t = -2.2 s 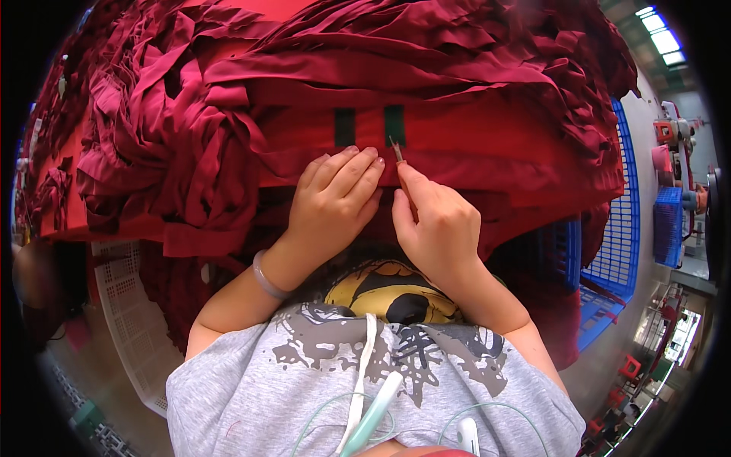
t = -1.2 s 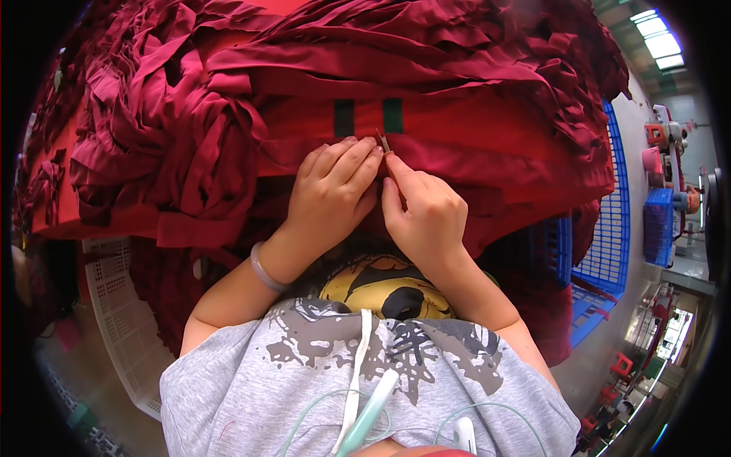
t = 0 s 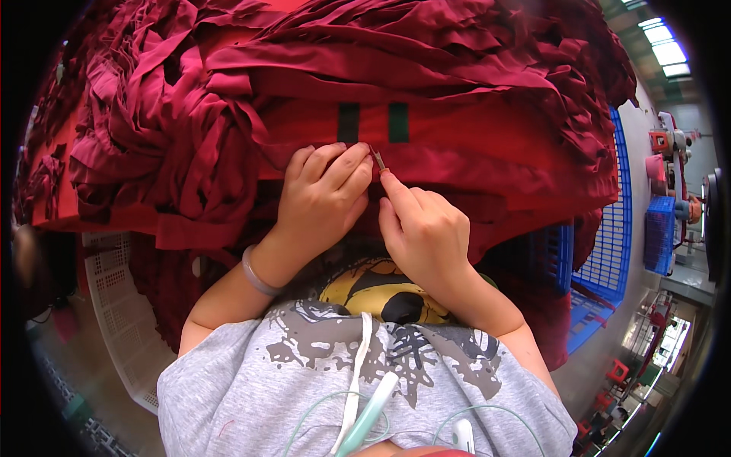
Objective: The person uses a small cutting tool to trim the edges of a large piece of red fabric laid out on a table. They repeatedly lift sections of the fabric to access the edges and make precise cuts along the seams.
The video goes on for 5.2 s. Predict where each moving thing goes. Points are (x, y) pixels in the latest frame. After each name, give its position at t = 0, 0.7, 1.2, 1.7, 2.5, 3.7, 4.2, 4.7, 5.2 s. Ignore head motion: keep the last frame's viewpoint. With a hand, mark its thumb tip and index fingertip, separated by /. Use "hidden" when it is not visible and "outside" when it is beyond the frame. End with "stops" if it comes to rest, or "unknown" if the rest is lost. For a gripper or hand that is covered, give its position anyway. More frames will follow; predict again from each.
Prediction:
orange-handled seam ripper: (384, 170) (395, 158) (402, 162) (378, 137) (385, 232) (520, 229) (569, 274) (640, 235) hidden
long dark red fabric strip: (394, 160) (388, 163) (389, 163) (375, 168) (357, 216) hidden hidden hidden hidden
long dark red fabric strip: hidden hidden hidden hidden hidden (454, 168) (458, 235) (410, 185) (441, 161)
left hand: (359, 188)/(368, 164) (359, 193)/(378, 162) (358, 195)/(378, 164) (353, 194)/(364, 163) (348, 217)/(338, 212) (439, 182)/(453, 105) (408, 232)/(406, 166) (288, 184)/(265, 178) (332, 152)/(300, 154)
right hand: (390, 202)/(387, 178) (401, 188)/(400, 162) (404, 186)/(403, 162) (386, 152)/(394, 149) (369, 241)/(364, 227) (551, 213)/(528, 212) (613, 273)/(611, 261) (645, 215)/(644, 200) (612, 166)/(616, 159)

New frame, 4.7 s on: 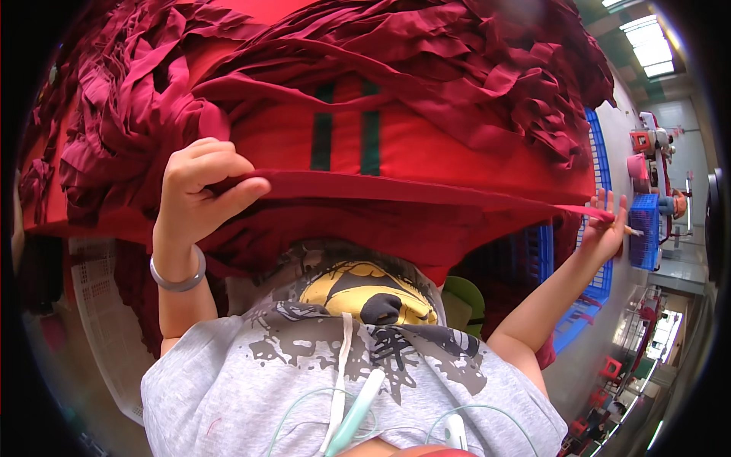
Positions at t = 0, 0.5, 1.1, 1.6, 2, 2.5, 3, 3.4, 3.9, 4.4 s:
orange-handled seam ripper: (619, 228) hidden hidden hidden (470, 149) (371, 173) (380, 194) (372, 188) (404, 168) (365, 190)
long dark red fabric strip: (383, 189) (414, 166) (412, 172) (407, 171) (385, 170) (381, 168) (375, 165) (379, 164) (375, 164) (365, 167)
left hand: (265, 186)/(244, 181) (307, 157)/(277, 160) (307, 155)/(286, 152) (311, 155)/(305, 141) (343, 204)/(351, 169) (361, 210)/(354, 163) (363, 213)/(356, 163) (349, 206)/(356, 164) (340, 196)/(357, 159) (328, 189)/(332, 168)
right hand: (623, 208)/(621, 194) (589, 165)/(592, 158) (607, 179)/(602, 187) (581, 173)/(580, 178) (467, 170)/(474, 134) (376, 201)/(377, 175) (381, 199)/(376, 177) (365, 209)/(372, 165) (389, 171)/(399, 146) (365, 205)/(362, 178)

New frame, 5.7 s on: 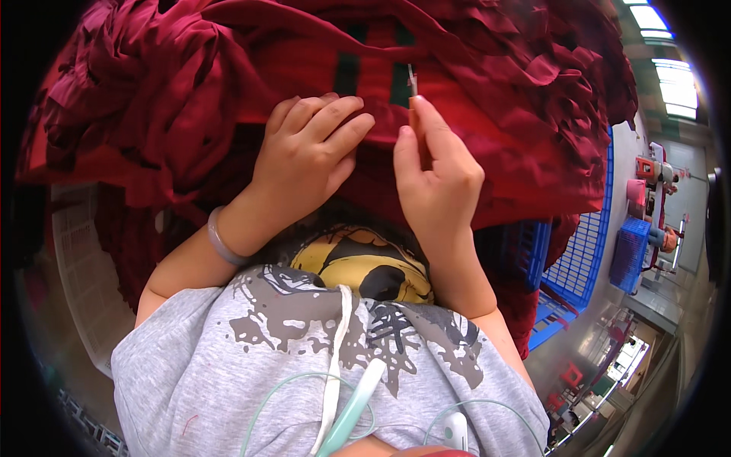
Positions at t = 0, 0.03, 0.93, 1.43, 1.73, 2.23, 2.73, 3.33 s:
orange-handled seam ripper: (416, 117) (419, 117) (391, 101) (412, 104) (398, 110) (481, 183) (474, 195) (510, 159)
long dark red fabric strip: (386, 122) (386, 122) (366, 114) (381, 118) (373, 118) (341, 202) hidden hidden
long dark red fabric strip: hidden hidden hidden hidden hidden hidden (376, 64) (423, 107)
left hand: (343, 146)/(367, 117) (342, 147)/(367, 117) (351, 122)/(347, 81) (361, 121)/(356, 91) (357, 120)/(355, 100) (201, 105)/(180, 148) (357, 69)/(348, 56) (313, 133)/(298, 119)
right hand: (397, 134)/(402, 103) (403, 132)/(410, 101) (382, 108)/(389, 106) (396, 112)/(403, 108) (385, 118)/(393, 117) (433, 178)/(438, 171) (428, 181)/(420, 186) (545, 133)/(514, 126)

